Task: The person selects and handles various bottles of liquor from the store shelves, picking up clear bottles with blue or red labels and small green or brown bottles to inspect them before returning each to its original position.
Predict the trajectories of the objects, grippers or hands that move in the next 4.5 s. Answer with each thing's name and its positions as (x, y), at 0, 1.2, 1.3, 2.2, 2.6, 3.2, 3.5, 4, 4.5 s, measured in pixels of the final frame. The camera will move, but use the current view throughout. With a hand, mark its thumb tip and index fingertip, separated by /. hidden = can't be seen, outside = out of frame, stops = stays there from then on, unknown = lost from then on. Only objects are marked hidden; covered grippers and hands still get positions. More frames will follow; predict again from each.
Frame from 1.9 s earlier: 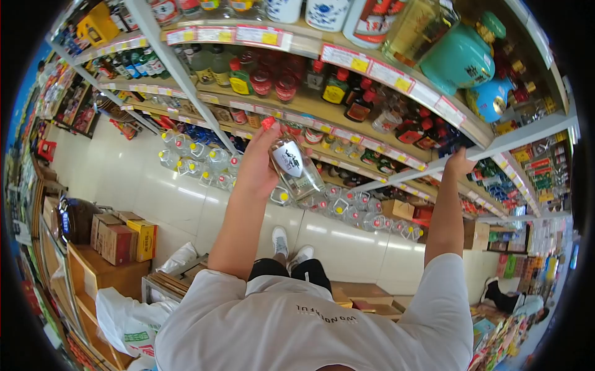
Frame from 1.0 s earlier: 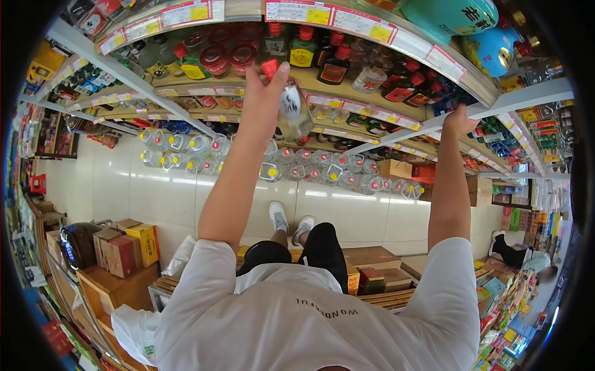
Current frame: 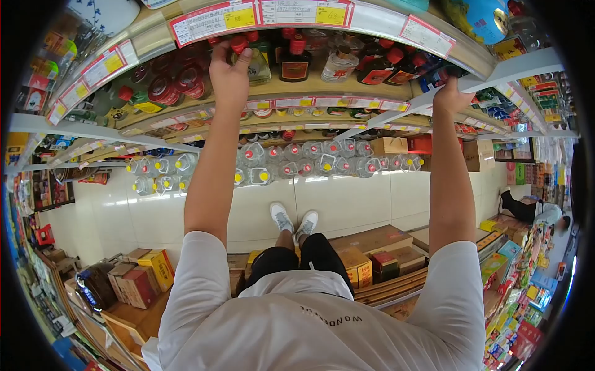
dark flask bottle with red and gold label: (295, 61) (295, 61) (295, 61) (300, 58) (312, 76) (303, 132) (294, 144) (288, 149) (257, 132)
left hand: (252, 49)/(239, 41) (270, 56)/(244, 46) (270, 58)/(243, 47) (314, 57)/(294, 40) (328, 75)/(311, 58) (286, 88)/(276, 88) (274, 100)/(270, 102) (271, 104)/(265, 101) (252, 96)/(243, 92)

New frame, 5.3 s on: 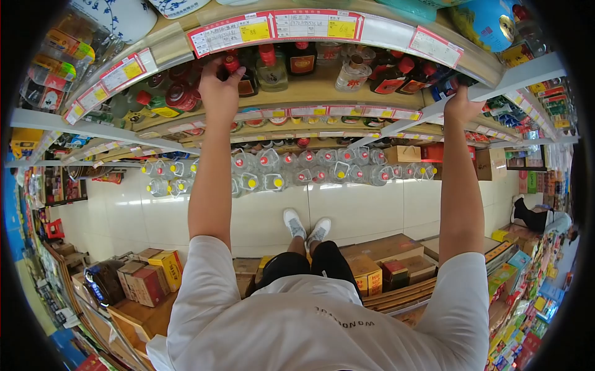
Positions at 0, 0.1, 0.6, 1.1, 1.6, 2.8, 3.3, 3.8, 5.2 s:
clear bottle with gold cap and red lettering: (352, 74) (352, 74) (352, 74) (352, 74) (355, 71) (363, 143) (385, 137) (407, 123) (352, 106)
left hand: (242, 69)/(226, 60) (242, 69)/(227, 58) (242, 67)/(226, 54) (243, 68)/(223, 57) (369, 82)/(339, 60) (372, 126)/(366, 115) (376, 103)/(399, 115) (409, 95)/(413, 100) (367, 84)/(356, 84)

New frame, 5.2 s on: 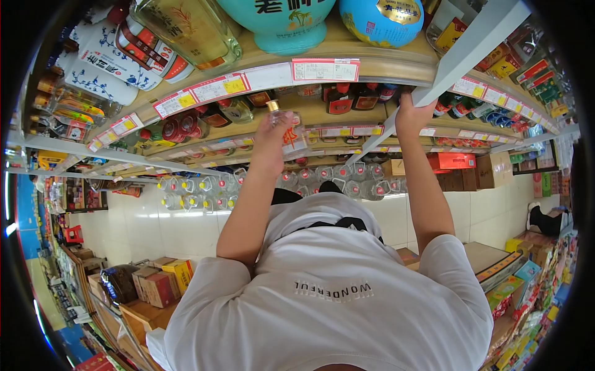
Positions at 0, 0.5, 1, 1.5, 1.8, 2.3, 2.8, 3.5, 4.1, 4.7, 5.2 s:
clear bottle with gold cap and red lettering: (288, 133) (267, 106) (270, 104) (271, 108) (270, 106) (268, 104) (258, 102) stops
green flask bottle with red label: (339, 99) (339, 99) (339, 99) (339, 99) (339, 99) (339, 99) (339, 99) (339, 99) (339, 97) (340, 99) (345, 116)
left hand: (290, 114)/(286, 114) (277, 107)/(258, 90) (278, 105)/(259, 87) (278, 108)/(260, 95) (282, 109)/(251, 99) (289, 106)/(255, 102) (278, 104)/(245, 99) (280, 106)/(245, 102) (352, 101)/(327, 85) (352, 105)/(328, 91) (354, 126)/(343, 110)

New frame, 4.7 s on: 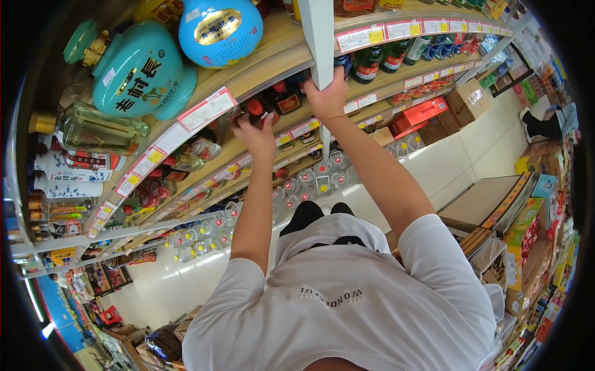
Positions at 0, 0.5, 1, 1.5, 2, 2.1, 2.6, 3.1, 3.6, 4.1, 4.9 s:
green flask bottle with red label: (262, 113) (270, 128) (271, 174) (248, 201) (219, 247) (219, 248) (213, 245) (216, 252) (245, 230) (243, 233) (252, 217)
left hand: (272, 115)/(246, 113) (278, 134)/(260, 125) (252, 165)/(247, 164) (226, 197)/(237, 183) (195, 239)/(218, 220) (195, 238)/(217, 223) (188, 234)/(210, 219) (194, 235)/(210, 224) (223, 220)/(233, 209) (212, 227)/(226, 213) (225, 208)/(234, 199)

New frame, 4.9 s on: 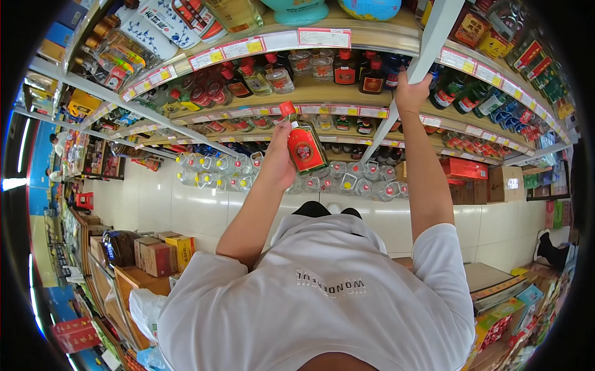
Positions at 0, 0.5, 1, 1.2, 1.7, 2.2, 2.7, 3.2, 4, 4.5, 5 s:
green flask bottle with red label: (303, 145) (313, 95) (314, 79) (314, 78) (320, 77) stops
brown flask bottle with red and gold label: (373, 79) (373, 79) (373, 79) (373, 79) (373, 79) (373, 79) (373, 79) (373, 79) (376, 97) (344, 108) (259, 133)
left hand: (284, 124)/(295, 123) (315, 86)/(306, 78) (320, 77)/(309, 66) (320, 77)/(308, 66) (326, 76)/(311, 66) (326, 76)/(310, 63) (328, 76)/(308, 63) (367, 95)/(349, 73) (370, 96)/(373, 86) (345, 106)/(329, 84) (249, 119)/(259, 113)

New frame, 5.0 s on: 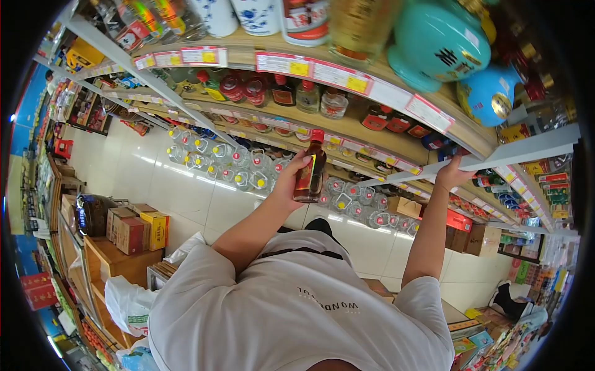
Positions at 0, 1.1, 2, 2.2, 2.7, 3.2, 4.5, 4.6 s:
brown flask bottle with red and gold label: (310, 172) (190, 151) (200, 146) (214, 144) (237, 146) (254, 147) (314, 186) (316, 188)
left hand: (308, 158)/(316, 149) (177, 134)/(196, 130) (180, 131)/(209, 125) (192, 124)/(225, 124) (220, 125)/(250, 129) (241, 125)/(271, 132) (298, 167)/(325, 168) (302, 168)/(327, 170)
right hand: (460, 150)/(474, 153) (463, 151)/(474, 164) (465, 154)/(475, 168) (463, 152)/(473, 164) (461, 151)/(472, 161) (460, 152)/(473, 164) (458, 152)/(469, 159) (458, 152)/(468, 158)

